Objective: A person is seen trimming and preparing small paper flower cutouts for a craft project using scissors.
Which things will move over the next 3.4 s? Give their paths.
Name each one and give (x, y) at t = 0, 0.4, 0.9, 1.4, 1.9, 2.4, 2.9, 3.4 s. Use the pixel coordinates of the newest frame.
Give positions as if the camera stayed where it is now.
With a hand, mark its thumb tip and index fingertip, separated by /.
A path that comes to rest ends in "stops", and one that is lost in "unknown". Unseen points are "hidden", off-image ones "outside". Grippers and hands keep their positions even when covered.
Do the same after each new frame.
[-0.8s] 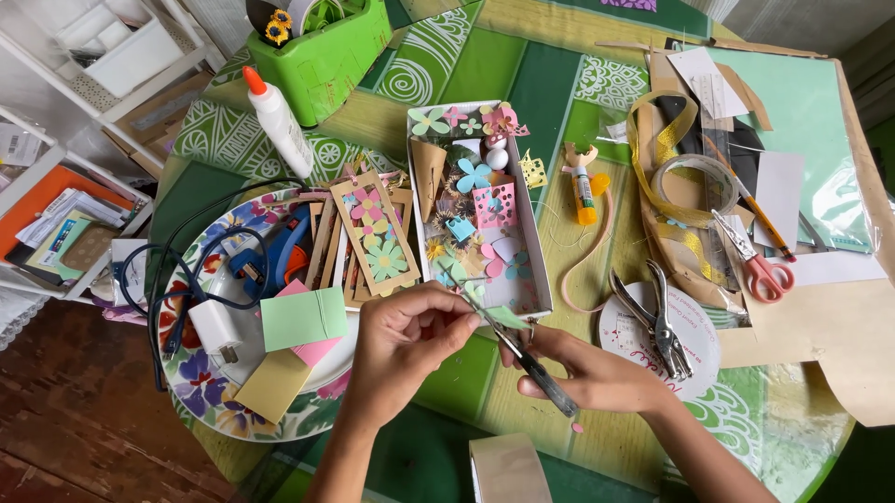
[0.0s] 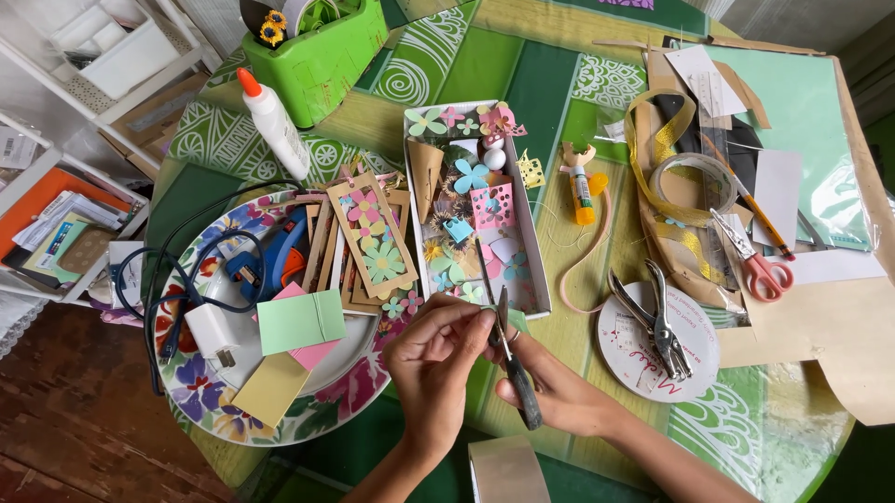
black-handled scissors: (509, 352) (518, 340) (510, 335) (507, 341) (522, 343) (507, 332) stops
small green paper cutout: (501, 321) (488, 315) (489, 298) (482, 307) (481, 318) (475, 294) (473, 300) (465, 292)
left hand: (486, 319)/(489, 317) (481, 316)/(484, 317) (484, 313)/(487, 302) (481, 312)/(486, 320) (476, 322)/(478, 331) (472, 303)/(477, 308) stops
right hand: (503, 386)/(468, 336) (517, 379)/(507, 364) (507, 371)/(489, 351) (512, 382)/(490, 360) (530, 382)/(525, 371) (507, 371)/(502, 365) (505, 375)/(495, 361) (507, 370)/(503, 365)

